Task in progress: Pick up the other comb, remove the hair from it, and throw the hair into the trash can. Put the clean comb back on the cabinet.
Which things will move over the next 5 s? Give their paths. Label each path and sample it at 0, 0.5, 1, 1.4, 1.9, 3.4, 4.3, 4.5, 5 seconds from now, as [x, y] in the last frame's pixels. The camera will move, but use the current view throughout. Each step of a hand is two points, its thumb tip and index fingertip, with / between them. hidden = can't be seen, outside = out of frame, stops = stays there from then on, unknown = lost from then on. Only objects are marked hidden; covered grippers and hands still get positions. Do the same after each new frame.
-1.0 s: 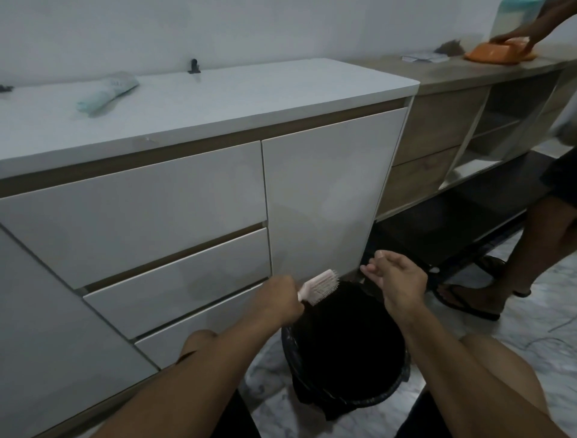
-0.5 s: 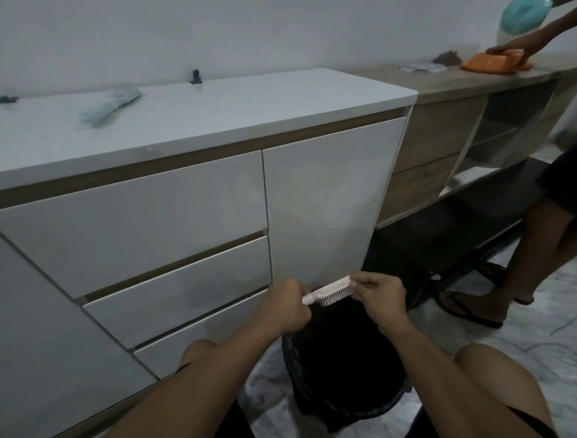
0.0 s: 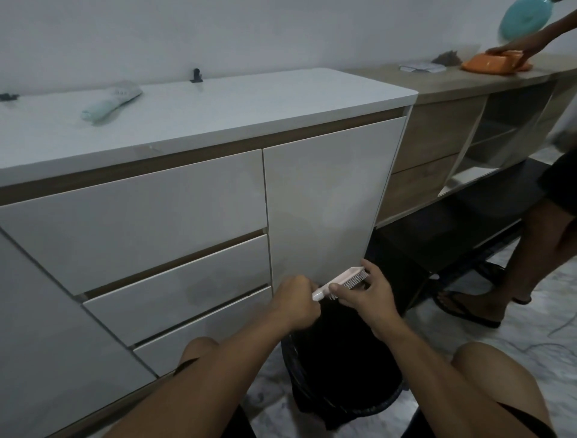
pink hairbrush: [328, 289] [322, 284] [329, 290] [323, 285] [281, 177] [150, 94] [167, 103] [164, 101] [160, 98]
left hand: [312, 303]/[319, 301] [309, 292]/[320, 284] [308, 296]/[318, 286] [311, 293]/[308, 287] [269, 189]/[271, 194] [153, 96]/[135, 90] [143, 119]/[142, 108] [142, 117]/[142, 111] [146, 109]/[138, 118]
right hand: [330, 289]/[354, 263] [357, 271]/[362, 265] [367, 272]/[364, 271] [386, 285]/[380, 280] [309, 162]/[320, 143] [165, 98]/[170, 87] [182, 78]/[177, 80] [186, 45]/[178, 48] [201, 65]/[201, 69]

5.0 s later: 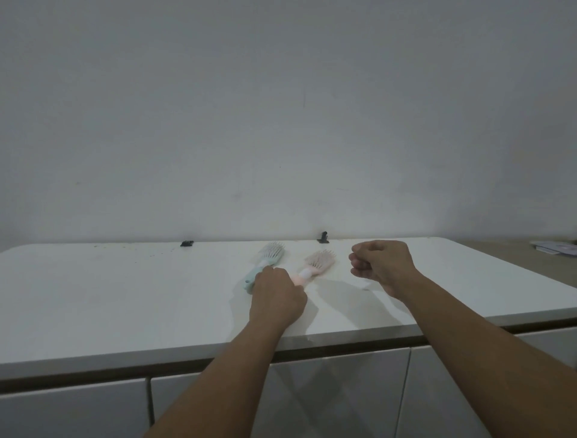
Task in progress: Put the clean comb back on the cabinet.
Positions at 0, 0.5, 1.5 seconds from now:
left hand: [297, 282]/[286, 286] [304, 284]/[292, 290] outside
right hand: [354, 251]/[353, 253] [411, 353]/[412, 367] outside

